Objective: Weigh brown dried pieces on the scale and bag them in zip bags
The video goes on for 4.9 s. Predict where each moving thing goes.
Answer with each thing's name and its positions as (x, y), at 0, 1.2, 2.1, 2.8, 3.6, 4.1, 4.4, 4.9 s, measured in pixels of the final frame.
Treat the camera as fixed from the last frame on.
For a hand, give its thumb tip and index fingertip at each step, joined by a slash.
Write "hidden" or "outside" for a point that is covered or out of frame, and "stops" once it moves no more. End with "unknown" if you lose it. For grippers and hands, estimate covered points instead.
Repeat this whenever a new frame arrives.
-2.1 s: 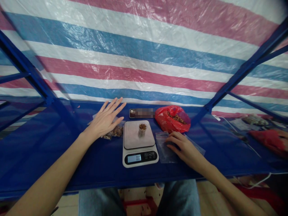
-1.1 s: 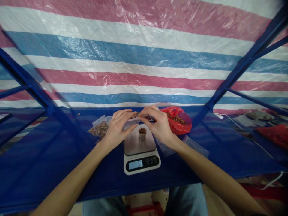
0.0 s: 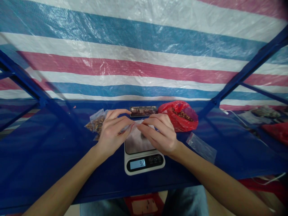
small clear plastic cup: hidden hidden (145, 126) (128, 122) (156, 119) (155, 118) (157, 118) hidden
small clear zip bag: (137, 132) (133, 135) (126, 125) (124, 124) (115, 117) (115, 120) (116, 118) (142, 124)
left hand: (135, 123)/(135, 125) (131, 126)/(140, 123) (128, 120)/(130, 122) (127, 123)/(128, 120) (122, 112)/(120, 110) (124, 110)/(126, 106) (125, 107)/(123, 98) (152, 114)/(145, 98)
right hand: (144, 129)/(136, 128) (127, 151)/(125, 138) (142, 132)/(140, 123) (129, 125)/(123, 120) (164, 116)/(158, 115) (157, 119)/(153, 113) (160, 116)/(155, 114) (148, 111)/(149, 122)

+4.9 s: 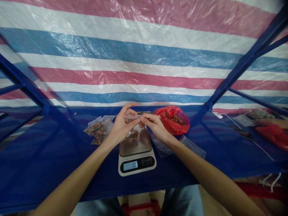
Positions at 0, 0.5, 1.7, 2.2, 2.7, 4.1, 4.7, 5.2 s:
small clear zip bag: (134, 128) (141, 125) (141, 133) (139, 127) (101, 115) (104, 125) stops
left hand: (143, 119)/(137, 105) (142, 118)/(141, 118) (144, 122)/(143, 126) (137, 115)/(138, 120) (103, 105)/(101, 109) (101, 114)/(103, 114) (99, 115)/(103, 116) (99, 115)/(103, 116)
right hand: (139, 117)/(141, 126) (145, 114)/(148, 122) (140, 120)/(142, 128) (142, 116)/(144, 122) (176, 113)/(176, 112) (177, 113)/(174, 115) (150, 118)/(149, 119) (148, 117)/(147, 118)

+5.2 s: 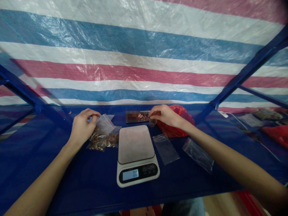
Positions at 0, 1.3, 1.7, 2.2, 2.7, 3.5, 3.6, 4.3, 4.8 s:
right hand: (150, 117)/(149, 119) (155, 122)/(153, 122) (154, 123)/(153, 124) (148, 122)/(143, 122) (146, 123)/(144, 125) (157, 132)/(151, 121) (166, 120)/(162, 115) (171, 116)/(164, 118) (164, 120)/(163, 119)

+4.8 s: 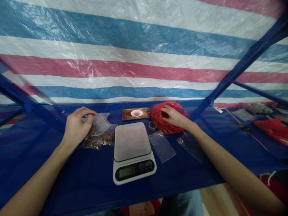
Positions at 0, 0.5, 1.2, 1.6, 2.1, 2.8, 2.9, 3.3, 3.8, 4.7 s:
right hand: (161, 116)/(159, 116) (164, 117)/(162, 118) (165, 116)/(163, 118) (167, 115)/(164, 116) (168, 112)/(164, 112) (157, 125)/(148, 127) (157, 125)/(148, 126) (157, 121)/(150, 120) (167, 120)/(162, 119) (168, 113)/(164, 115)

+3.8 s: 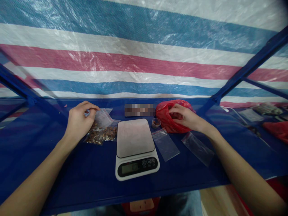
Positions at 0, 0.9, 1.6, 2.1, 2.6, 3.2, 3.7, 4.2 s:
right hand: (171, 117)/(166, 116) (172, 110)/(168, 112) (160, 122)/(152, 122) (154, 121)/(148, 120) (159, 126)/(158, 126) (173, 110)/(169, 111) (174, 121)/(169, 119) (172, 116)/(166, 113)

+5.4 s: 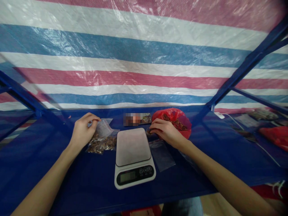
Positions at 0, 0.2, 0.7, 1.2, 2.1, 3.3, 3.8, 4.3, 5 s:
right hand: (151, 129)/(148, 132) (149, 129)/(148, 134) (170, 124)/(164, 122) (170, 124)/(166, 124) (169, 118)/(166, 120) (153, 129)/(149, 131) (153, 131)/(148, 133) (154, 126)/(149, 125) (164, 137)/(163, 140)

